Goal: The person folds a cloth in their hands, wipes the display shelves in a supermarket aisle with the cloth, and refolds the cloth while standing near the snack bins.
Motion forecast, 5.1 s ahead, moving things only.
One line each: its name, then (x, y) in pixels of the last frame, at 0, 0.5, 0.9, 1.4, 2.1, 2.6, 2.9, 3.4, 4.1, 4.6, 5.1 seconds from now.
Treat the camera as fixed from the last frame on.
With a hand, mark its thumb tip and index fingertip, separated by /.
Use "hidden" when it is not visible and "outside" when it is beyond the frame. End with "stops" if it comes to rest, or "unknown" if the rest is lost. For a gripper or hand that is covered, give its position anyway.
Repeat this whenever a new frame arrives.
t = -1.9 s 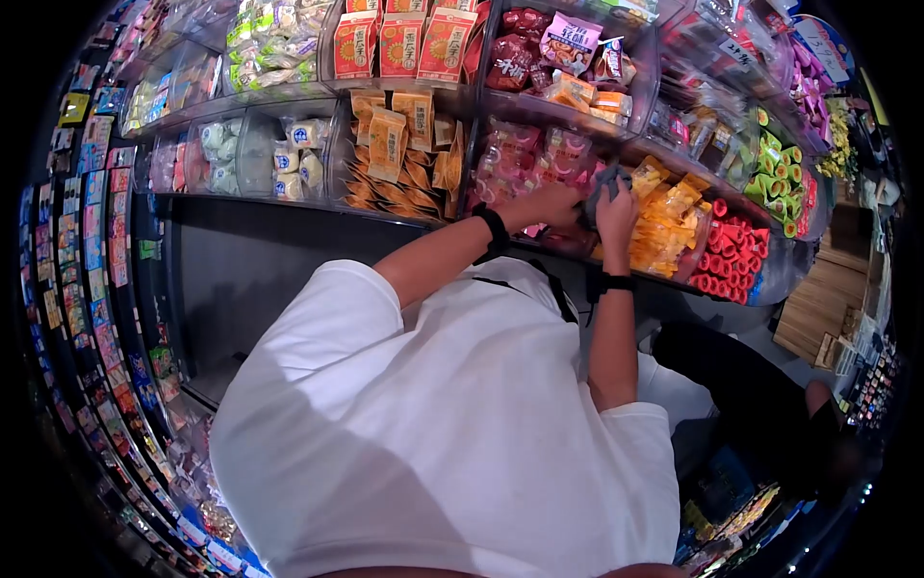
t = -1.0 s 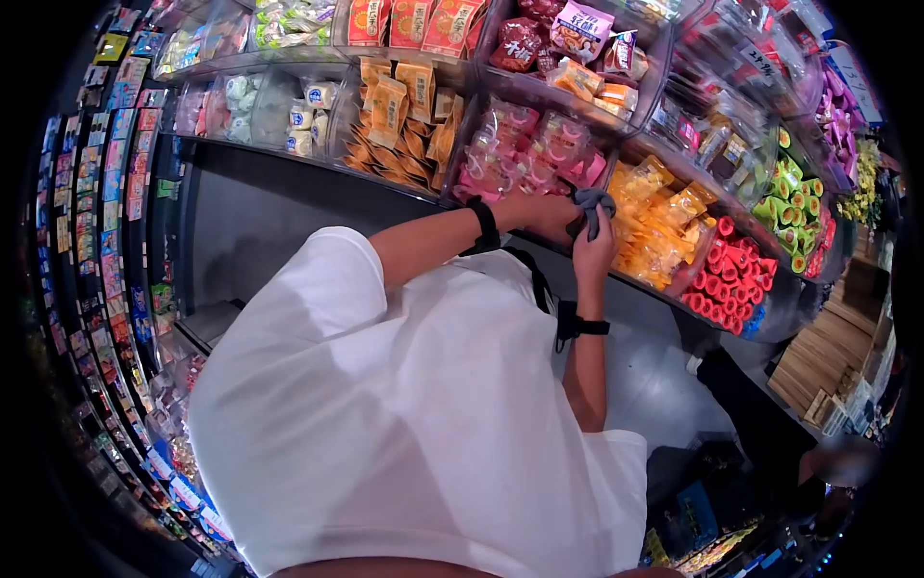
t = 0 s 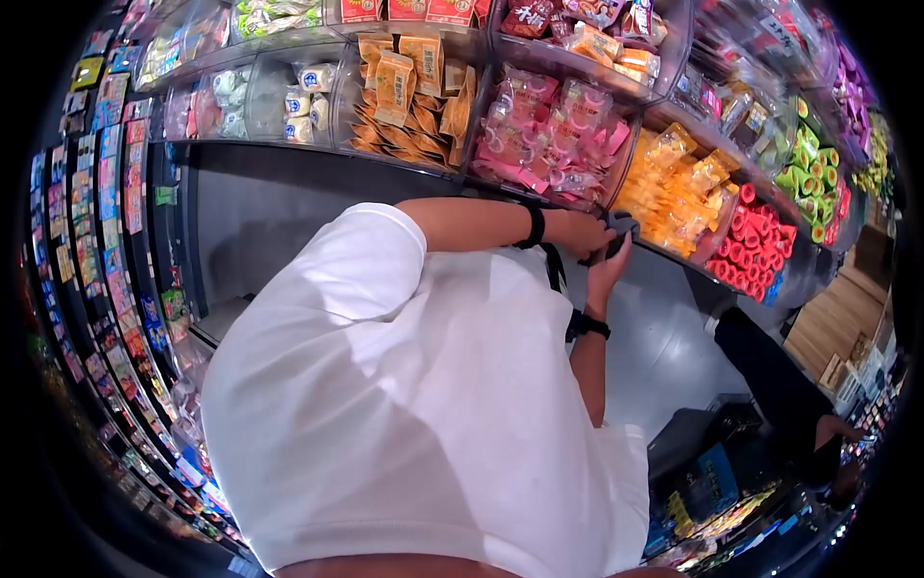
blue and gray cleaning cloth: (618, 230) (564, 217) (523, 209) (532, 211) (445, 199) (460, 190) (428, 183) (504, 209) (502, 204) (622, 249) (653, 285)
left hand: (586, 257)/(606, 237) (527, 238)/(540, 224) (473, 212)/(499, 206) (492, 215)/(504, 208) (411, 192)/(419, 181) (437, 193)/(439, 175) (397, 192)/(405, 171) (478, 214)/(483, 201) (487, 212)/(476, 203) (609, 261)/(612, 247) (641, 308)/(670, 296)
right hand: (606, 237)/(628, 230) (543, 230)/(566, 218) (523, 206)/(551, 206) (534, 226)/(548, 224) (467, 213)/(476, 199) (478, 207)/(487, 197) (448, 202)/(459, 182) (513, 218)/(522, 208) (522, 221)/(526, 209) (620, 253)/(626, 249) (663, 271)/(647, 268)

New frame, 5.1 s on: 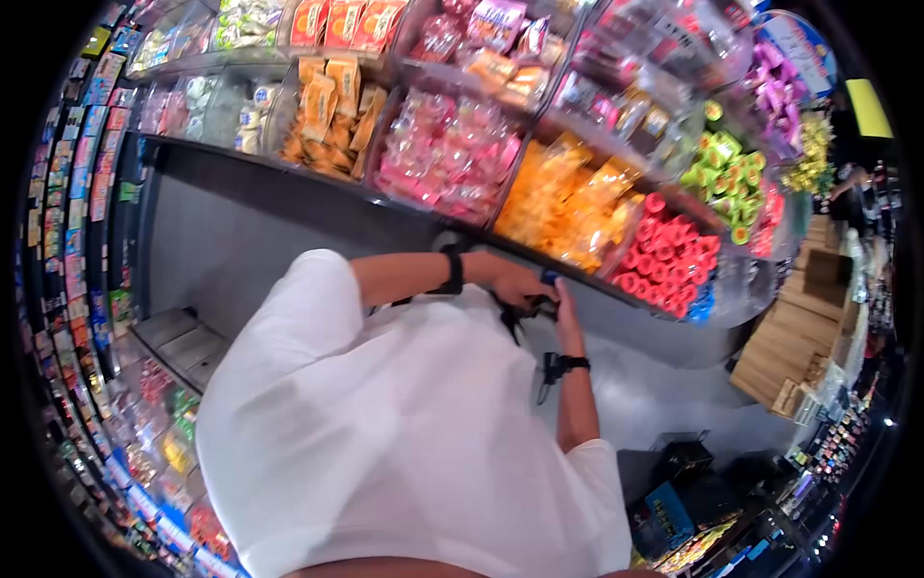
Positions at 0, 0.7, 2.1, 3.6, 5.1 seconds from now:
blue and gray cleaning cloth: (546, 293) (582, 297) (371, 45) (204, 100) (165, 42)
right hand: (558, 280)/(543, 279) (603, 282)/(604, 270) (364, 47)/(383, 37) (202, 98)/(207, 85) (166, 37)/(167, 33)

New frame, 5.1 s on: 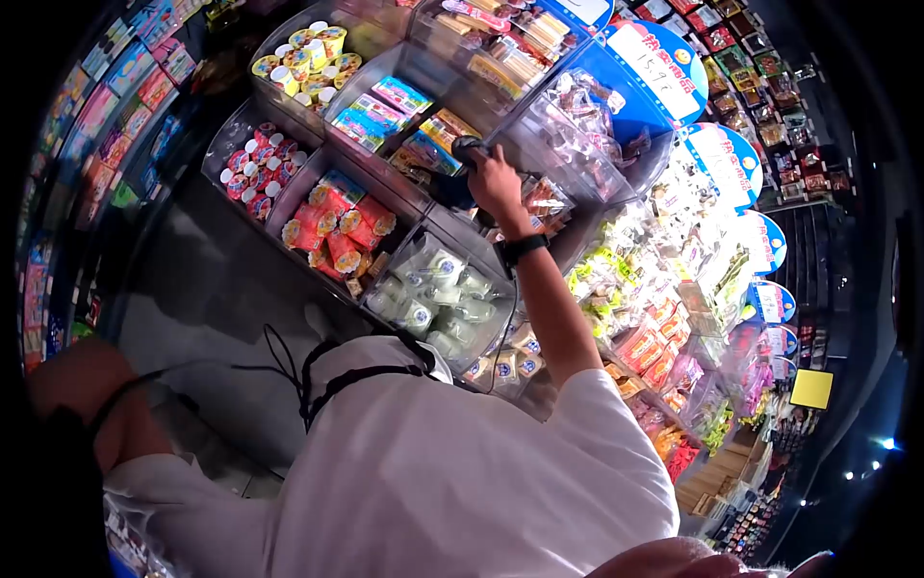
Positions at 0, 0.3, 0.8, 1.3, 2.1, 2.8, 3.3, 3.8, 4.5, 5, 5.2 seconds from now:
blue and gray cleaning cloth: (459, 171) (480, 135) (485, 128) (474, 153) (476, 156) (473, 174) (498, 144) (506, 141) (500, 134) (488, 141) (461, 135)
right hand: (474, 169)/(469, 154) (482, 146)/(478, 136) (482, 144)/(484, 128) (477, 159)/(482, 150) (462, 160)/outside (103, 446)/(132, 273) (226, 571)/(117, 42) (550, 191)/(519, 124) (489, 146)/(494, 134) (474, 160)/(483, 147) (444, 146)/(460, 139)

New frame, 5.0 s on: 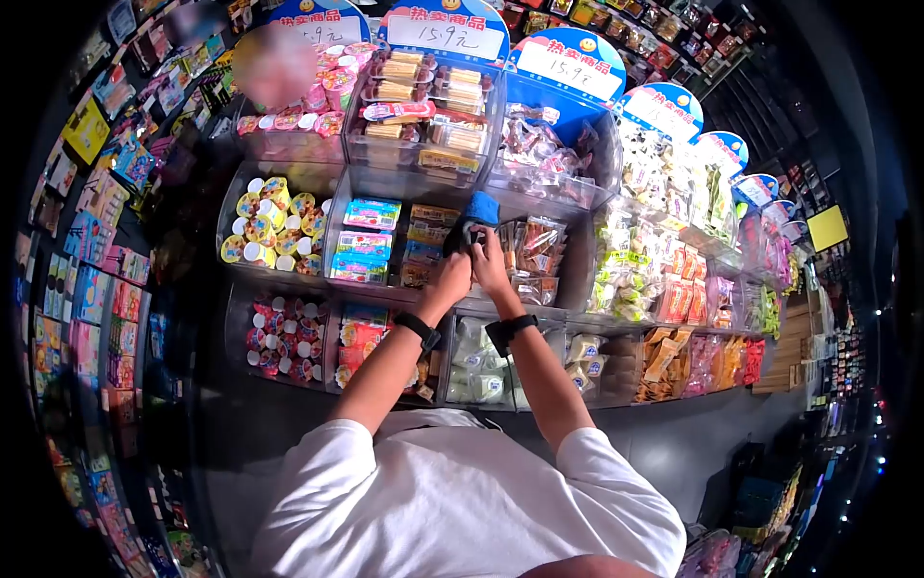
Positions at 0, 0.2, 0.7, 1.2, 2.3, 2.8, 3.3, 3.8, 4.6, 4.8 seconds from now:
blue and gray cleaning cloth: (475, 220) (458, 234) (321, 223) (334, 190) (341, 223) (338, 297) (422, 385) (460, 387) (457, 357) (461, 338)
left hand: (466, 267)/(463, 262) (425, 260)/(436, 232) (308, 267)/(307, 229) (325, 216)/(313, 183) (327, 259)/(323, 242) (321, 350)/(322, 333) (398, 408)/(421, 402) (445, 385)/(452, 374) (429, 404)/(444, 358) (437, 377)/(452, 338)
right hand: (475, 243)/(475, 228) (448, 249)/(457, 235) (315, 257)/(318, 236) (344, 167)/(340, 180) (315, 239)/(324, 238) (321, 351)/(328, 346) (422, 387)/(423, 361) (472, 377)/(478, 364) (431, 390)/(449, 363) (436, 373)/(452, 347)

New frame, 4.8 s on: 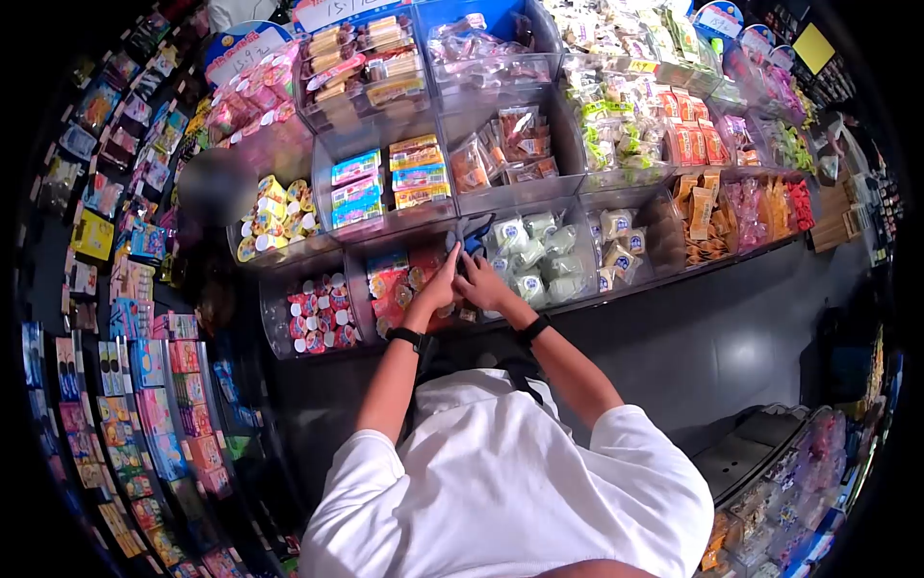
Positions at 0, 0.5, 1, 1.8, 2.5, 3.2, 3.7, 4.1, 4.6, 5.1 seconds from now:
blue and gray cleaning cloth: (469, 238) (476, 272) (340, 265) (346, 265) (355, 277) (356, 286) (330, 329) (261, 296) (272, 313) (264, 340)
left hand: (462, 287)/(460, 240) (469, 286)/(463, 281) (341, 283)/(333, 278) (337, 276)/(336, 252) (346, 269)/(337, 250) (352, 286)/(345, 262) (315, 328)/(317, 312) (257, 302)/(249, 295) (266, 318)/(263, 312) (256, 340)/(257, 347)
right hand: (456, 280)/(466, 252) (472, 299)/(476, 283) (352, 305)/(344, 281) (346, 275)/(343, 260) (187, 327)/(158, 308) (121, 379)/(98, 359) (98, 430)/(83, 423) (98, 432)/(101, 425) (98, 447)/(98, 435) (82, 430)/(78, 426)

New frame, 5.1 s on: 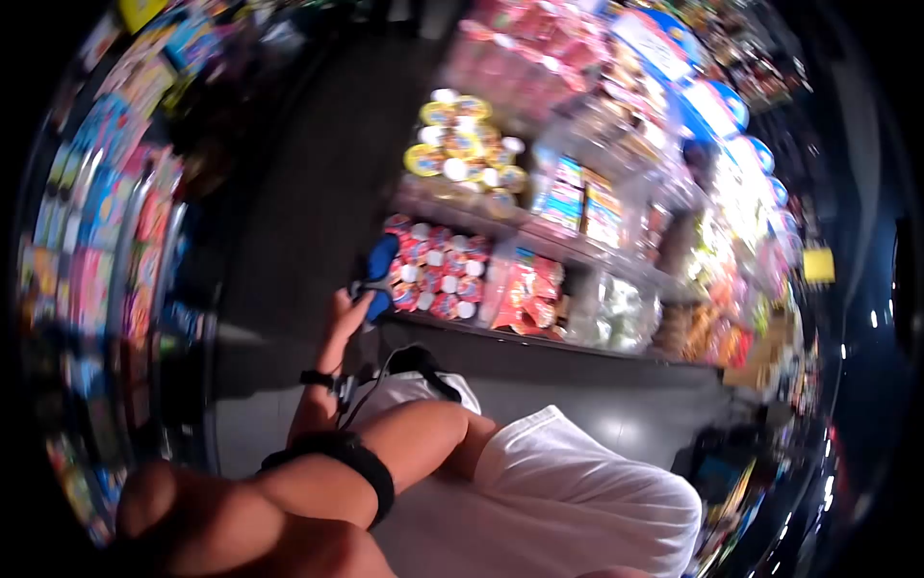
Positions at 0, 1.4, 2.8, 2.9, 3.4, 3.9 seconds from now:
blue and gray cleaning cloth: (377, 277) (64, 436) hidden hidden hidden hidden

